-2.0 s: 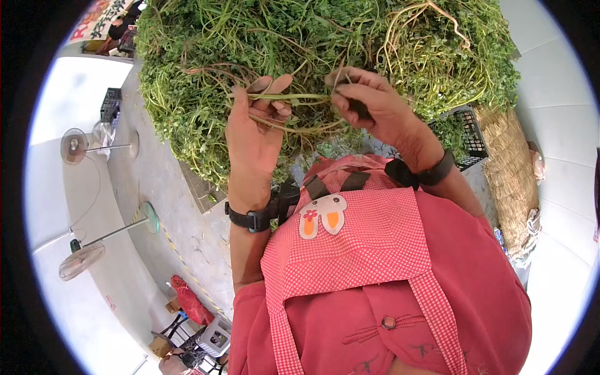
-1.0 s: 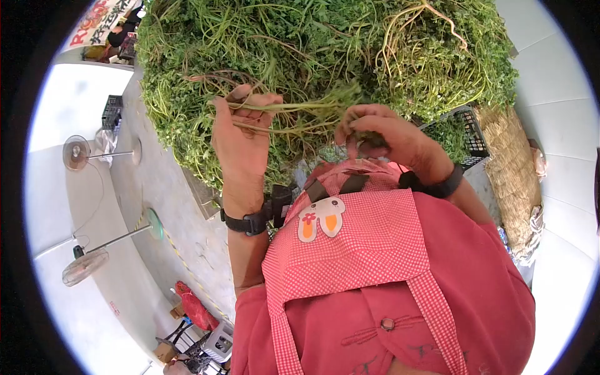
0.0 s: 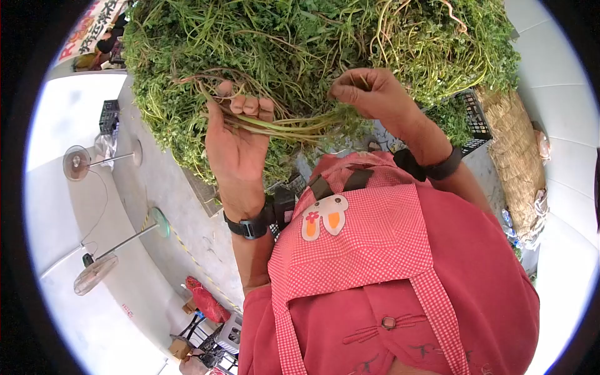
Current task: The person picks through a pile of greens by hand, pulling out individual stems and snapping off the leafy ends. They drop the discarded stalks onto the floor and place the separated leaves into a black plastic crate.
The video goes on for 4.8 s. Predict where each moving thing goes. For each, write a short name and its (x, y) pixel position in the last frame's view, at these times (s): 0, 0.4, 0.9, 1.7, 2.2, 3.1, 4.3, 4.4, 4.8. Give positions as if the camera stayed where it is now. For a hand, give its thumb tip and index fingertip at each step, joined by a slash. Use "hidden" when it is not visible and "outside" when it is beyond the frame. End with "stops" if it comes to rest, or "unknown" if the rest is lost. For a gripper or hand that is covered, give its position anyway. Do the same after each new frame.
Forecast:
branched green stalks: (272, 128) (283, 112) (288, 111) (286, 113) (294, 114) (298, 139) (299, 134) (301, 134) (300, 146)
handful of green leaves: (361, 85) (341, 116) (334, 116) (348, 119) (345, 120) (412, 89) (346, 105) (344, 99) (355, 110)
left hand: (209, 103)/(227, 87) (225, 96)/(244, 78) (235, 93)/(256, 77) (213, 112)/(231, 107) (228, 106)/(247, 109) (225, 96)/(243, 118) (246, 95)/(268, 114) (251, 94)/(274, 115) (247, 96)/(266, 118)
right hand: (333, 94)/(330, 98) (320, 131)/(316, 121) (315, 129)/(311, 119) (330, 131)/(320, 121) (322, 130)/(311, 112) (414, 55)/(409, 66) (330, 122)/(327, 121) (328, 116)/(327, 115) (337, 87)/(331, 108)

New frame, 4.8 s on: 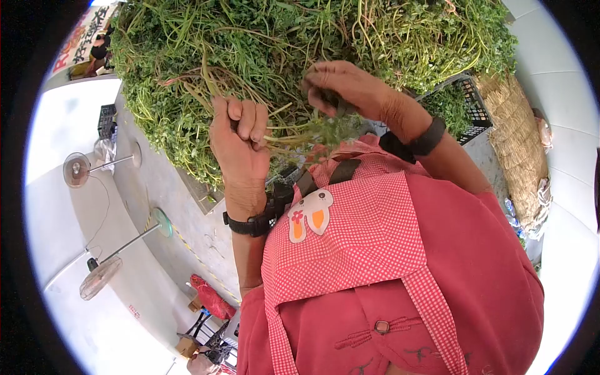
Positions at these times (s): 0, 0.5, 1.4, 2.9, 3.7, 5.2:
branched green stalks: (272, 140) (277, 143) (263, 137) (272, 143) (276, 138) (258, 125)
handful of green leaves: (330, 97) (319, 81) (346, 96) (330, 106) (322, 102) (315, 118)
left hand: (216, 94)/(235, 114) (220, 98)/(239, 121) (205, 101)/(219, 120) (200, 105)/(216, 136) (213, 104)/(228, 131) (199, 116)/(212, 120)
right hand: (308, 76)/(305, 98) (303, 98)/(305, 98) (329, 77)/(330, 86) (312, 115)/(314, 123) (312, 115)/(315, 117) (301, 130)/(292, 121)

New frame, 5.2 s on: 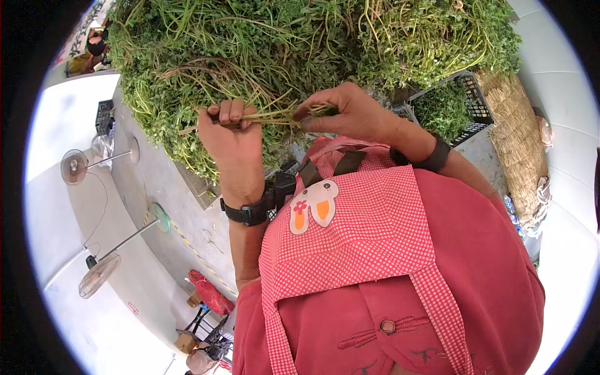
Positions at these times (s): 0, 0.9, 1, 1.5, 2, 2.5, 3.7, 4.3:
branched green stalks: (262, 117) (269, 115) (273, 118) (262, 114) (271, 120) (263, 120) (266, 130) (274, 127)
handful of green leaves: (322, 110) (308, 101) (315, 92) (329, 103) (331, 85) (352, 85) (338, 114) (340, 81)
left hand: (200, 107)/(214, 112) (222, 93)/(231, 108) (226, 96)/(232, 111) (205, 104)/(213, 114) (211, 103)/(217, 118) (203, 102)/(208, 117) (194, 100)/(204, 122) (223, 94)/(231, 118)
right hand: (307, 122)/(297, 113) (294, 116)/(290, 104) (303, 106)/(304, 98) (312, 122)/(307, 113) (315, 105)/(317, 105) (337, 91)/(328, 91) (325, 125)/(321, 117) (327, 83)/(336, 91)

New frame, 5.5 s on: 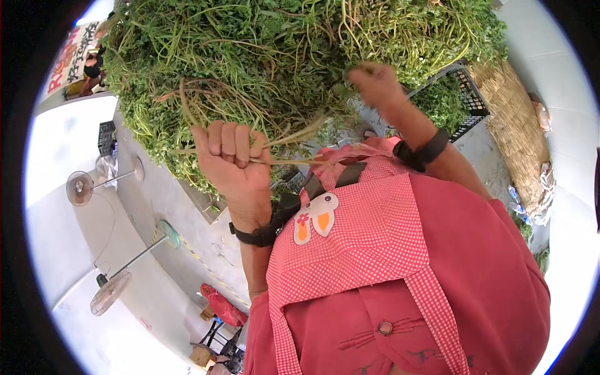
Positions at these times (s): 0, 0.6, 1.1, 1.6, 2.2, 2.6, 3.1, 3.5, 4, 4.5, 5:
branched green stalks: (266, 152) (276, 139) (289, 135) (287, 127) (236, 237) (260, 250) hidden hidden hidden hidden hidden
handful of green leaves: (362, 72) (337, 110) (345, 100) (478, 117) hidden hidden hidden hidden hidden hidden hidden
thin single stem: hidden hidden hidden hidden hidden (257, 34) (257, 34) (238, 44) (218, 134) (236, 141) (237, 132)
handful of green leaves: hidden hidden hidden hidden hidden hidden hidden hidden hidden (209, 73) (218, 120)
left hand: (196, 122)/(216, 155) (246, 103)/(259, 132) (268, 106)/(286, 87) (265, 97)/(281, 91) (233, 226)/(241, 221) (259, 245)/(253, 250) (231, 228)/(231, 226) (213, 217)/(212, 212) (199, 142)/(208, 138) (206, 143)/(215, 133) (217, 139)/(208, 119)
right hand: (350, 74)/(349, 82) (318, 129)/(307, 118) (333, 113)/(330, 108) (476, 120)/(482, 108) (403, 81)/(399, 83) (361, 92)/(364, 94) (266, 67)/(271, 61) (221, 60)/(226, 51) (210, 132)/(204, 125) (196, 73)/(200, 79) (206, 132)/(218, 137)

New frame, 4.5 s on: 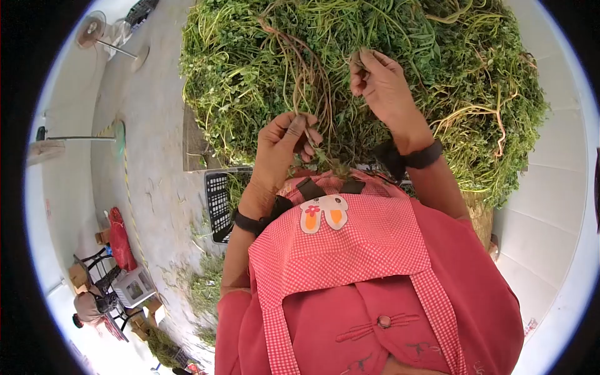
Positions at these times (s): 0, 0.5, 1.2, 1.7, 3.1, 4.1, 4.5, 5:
thin single stem: (307, 133) (314, 127) (304, 130) (301, 126) (288, 127) (290, 131) (279, 130) (272, 125)
handful of green leaves: (361, 71) (331, 112) (328, 135) (352, 133) (350, 141) (350, 148) (355, 149) (355, 145)
left hand: (302, 118)/(314, 117) (318, 127)/(315, 98) (300, 123)/(308, 121) (289, 116)/(297, 114) (264, 121)/(273, 116) (270, 121)/(279, 115) (254, 122)/(264, 119) (248, 122)/(255, 116)
right hand: (356, 59)/(345, 63) (315, 112)/(311, 122) (315, 142)/(314, 137) (344, 113)/(336, 116) (339, 122)/(328, 125) (337, 120)/(327, 137) (346, 127)/(349, 145) (348, 129)/(338, 141)

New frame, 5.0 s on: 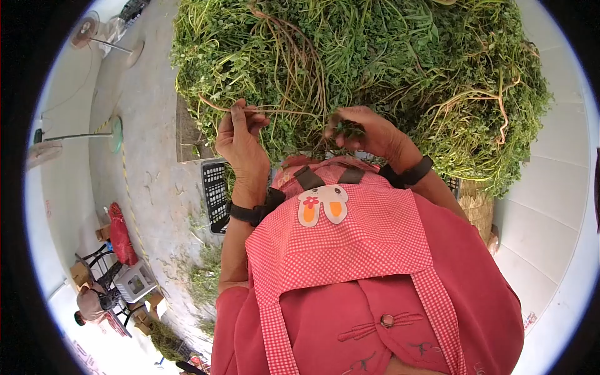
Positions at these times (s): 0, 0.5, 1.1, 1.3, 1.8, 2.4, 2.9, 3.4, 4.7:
thin single stem: (262, 111) (262, 110) (191, 176) (200, 202) hidden hidden hidden hidden hidden
handful of green leaves: (349, 129) (336, 136) (357, 122) (387, 136) (439, 214) hidden hidden hidden hidden
reddish-stemmed plant with root: (297, 50) (297, 50) (297, 50) (297, 50) (297, 50) (306, 61) (327, 63) (340, 59) (425, 80)
left hand: (236, 108)/(244, 101) (241, 107)/(251, 99) (179, 175)/(184, 172) (189, 195)/(187, 196) (268, 67)/(265, 62) (302, 50)/(307, 51) (326, 71)/(332, 79) (335, 66)/(336, 55) outside
right hand: (341, 112)/(331, 125) (318, 117)/(320, 136) (351, 101)/(351, 119) (386, 119)/(384, 135) (442, 204)/(438, 208) (452, 177)/(447, 173) (325, 43)/(328, 33) (334, 28)/(332, 38) (433, 24)/(423, 27)

